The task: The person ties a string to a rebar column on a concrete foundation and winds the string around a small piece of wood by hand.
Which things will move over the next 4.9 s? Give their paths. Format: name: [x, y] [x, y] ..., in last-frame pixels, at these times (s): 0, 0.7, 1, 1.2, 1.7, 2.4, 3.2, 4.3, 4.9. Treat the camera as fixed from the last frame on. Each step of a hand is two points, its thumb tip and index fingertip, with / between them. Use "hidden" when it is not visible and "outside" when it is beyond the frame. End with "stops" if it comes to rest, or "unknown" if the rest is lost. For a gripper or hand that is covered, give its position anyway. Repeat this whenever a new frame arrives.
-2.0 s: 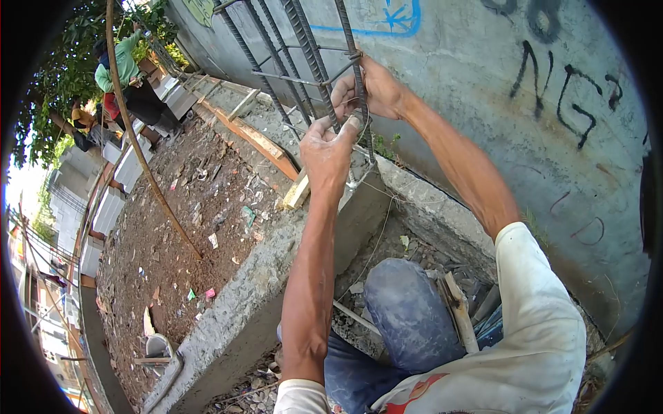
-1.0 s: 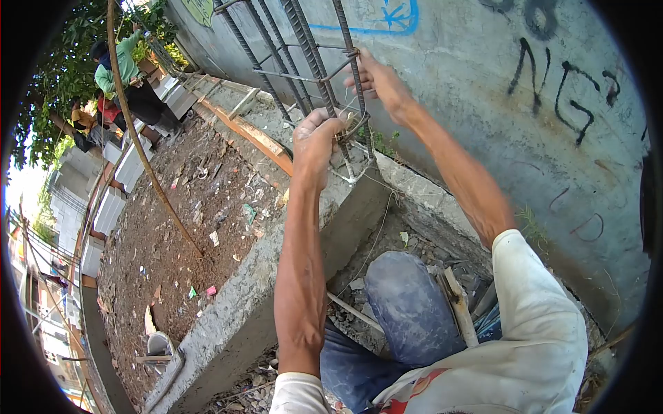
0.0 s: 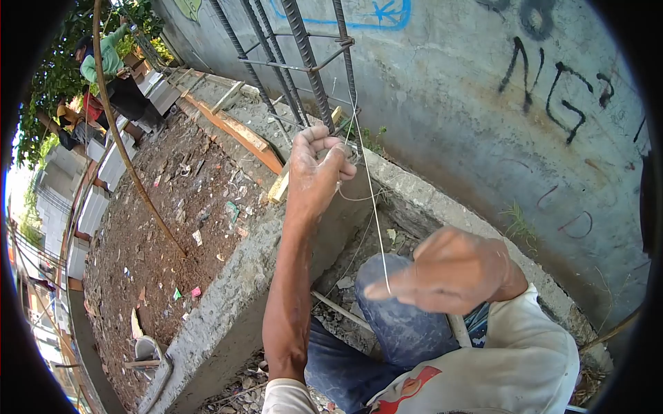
thin white string: [373, 202] [343, 197] [365, 191] [367, 197] [370, 210] [411, 209] [364, 186] [331, 213] [310, 266]
left hand: [343, 145]/[326, 132] [343, 181]/[352, 190] [365, 210]/[367, 215] [368, 219]/[370, 226] [370, 231]/[371, 230] [396, 246]/[397, 236] [323, 70]/[337, 75] [283, 259]/[306, 249] [232, 380]/[247, 379]
right hand: [408, 296]/[378, 279] [371, 311]/[363, 295] [363, 149]/[368, 140] [358, 145]/[365, 137] [362, 168]/[371, 144] [420, 129]/[393, 129] [330, 62]/[329, 72] [364, 145]/[372, 125] [338, 171]/[325, 175]

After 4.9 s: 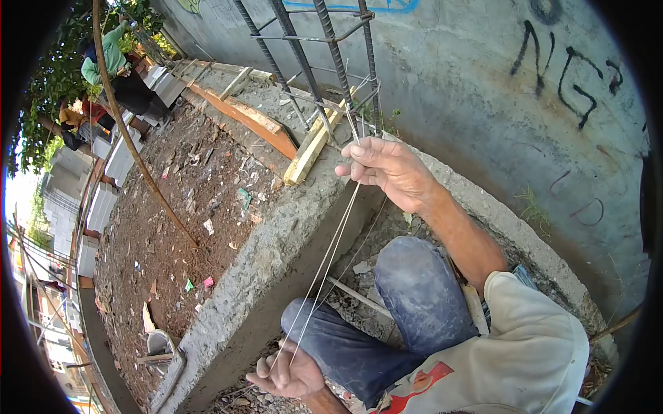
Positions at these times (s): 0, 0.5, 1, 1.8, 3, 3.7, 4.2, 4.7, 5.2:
thin white string: [334, 248] [371, 264] [397, 169] [403, 151] [367, 187] [356, 159] [357, 161] [346, 153] [349, 133]
left hand: [250, 373]/[266, 371] [276, 373]/[297, 351] [278, 161]/[286, 148] [330, 82]/[335, 85] [348, 147]/[364, 155] [349, 157]/[334, 143] [351, 142]/[352, 146] [347, 138]/[339, 131] [343, 137]/[350, 142]
right hand: [361, 147]/[346, 153] [378, 145]/[362, 152] [377, 68]/[376, 68] [354, 72]/[353, 72] [381, 175]/[379, 172] [348, 129]/[347, 131] [345, 120]/[348, 130] [341, 121]/[331, 127] [349, 124]/[339, 128]

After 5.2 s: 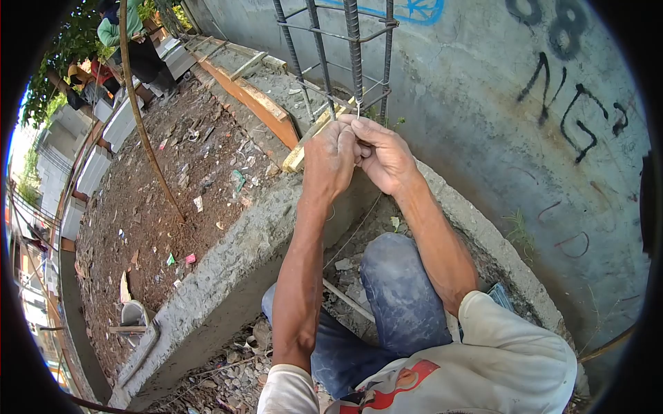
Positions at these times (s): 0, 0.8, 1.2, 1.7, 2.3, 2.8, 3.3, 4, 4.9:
thin white string: [356, 129] [356, 125] [358, 146] [343, 199] [350, 232] [357, 228] [359, 227] [345, 267] [339, 223]
left hand: [350, 132]/[355, 138] [351, 129]/[356, 139] [362, 162]/[361, 169] [336, 224]/[337, 221] [323, 278]/[307, 262] [339, 282]/[339, 280] [304, 276]/[311, 274] [241, 321]/[251, 325] [242, 352]/[253, 353]
right hand: [358, 121]/[348, 123] [356, 119]/[351, 125] [357, 112]/[362, 115] [342, 108]/[363, 112] [387, 148]/[394, 142] [399, 193]/[402, 193] [393, 245]/[394, 241] [417, 194]/[402, 182] [391, 82]/[390, 85]

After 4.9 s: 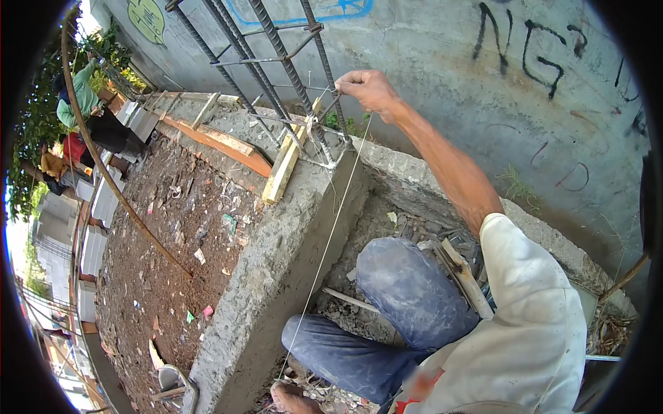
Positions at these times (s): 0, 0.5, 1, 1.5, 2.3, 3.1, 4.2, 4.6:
thin white string: [329, 240] [336, 250] [329, 258] [287, 285] outside hidden hidden hidden
left hand: [279, 388]/[290, 385] [280, 393]/[290, 394] [279, 398]/[288, 396] outside outside unknown
right hand: [338, 86]/[339, 88] [348, 99]/[346, 99] [346, 99]/[345, 102] [323, 190]/[308, 183] [333, 314]/[327, 308] unknown

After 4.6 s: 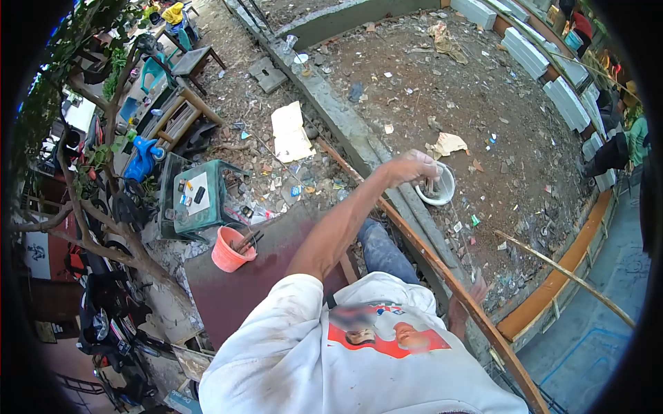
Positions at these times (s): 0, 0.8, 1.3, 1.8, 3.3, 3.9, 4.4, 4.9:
thin white string: [461, 230] [377, 113] [292, 111] hidden hidden hidden outside outside
left hand: [442, 171]/[436, 178] [367, 112]/[366, 119] [254, 114]/[257, 116] [196, 154]/[198, 154] [195, 54]/[197, 56] [201, 13]/[202, 15] outside outside
right hand: [466, 279]/[473, 274] [376, 133]/[384, 126] [339, 106]/[339, 113] [270, 50]/[271, 57] [218, 3]/[218, 5] outside outside outside

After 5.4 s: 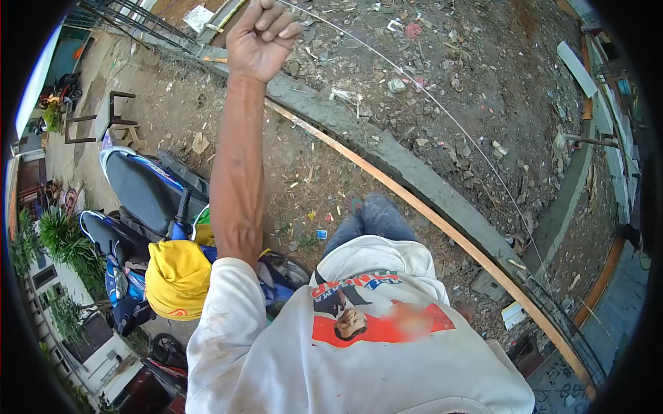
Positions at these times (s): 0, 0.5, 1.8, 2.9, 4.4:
thin white string: [440, 106] [281, 61] [121, 58] hidden [118, 24]
left hand: outside/[265, 6] [190, 22]/[191, 31] [119, 63]/[122, 66] [116, 125]/[118, 126] [114, 22]/[115, 24]
right hand: [464, 297]/[469, 304] [310, 158]/[312, 149] [121, 53]/[122, 58] [116, 17]/[118, 19] [125, 19]/[128, 17]

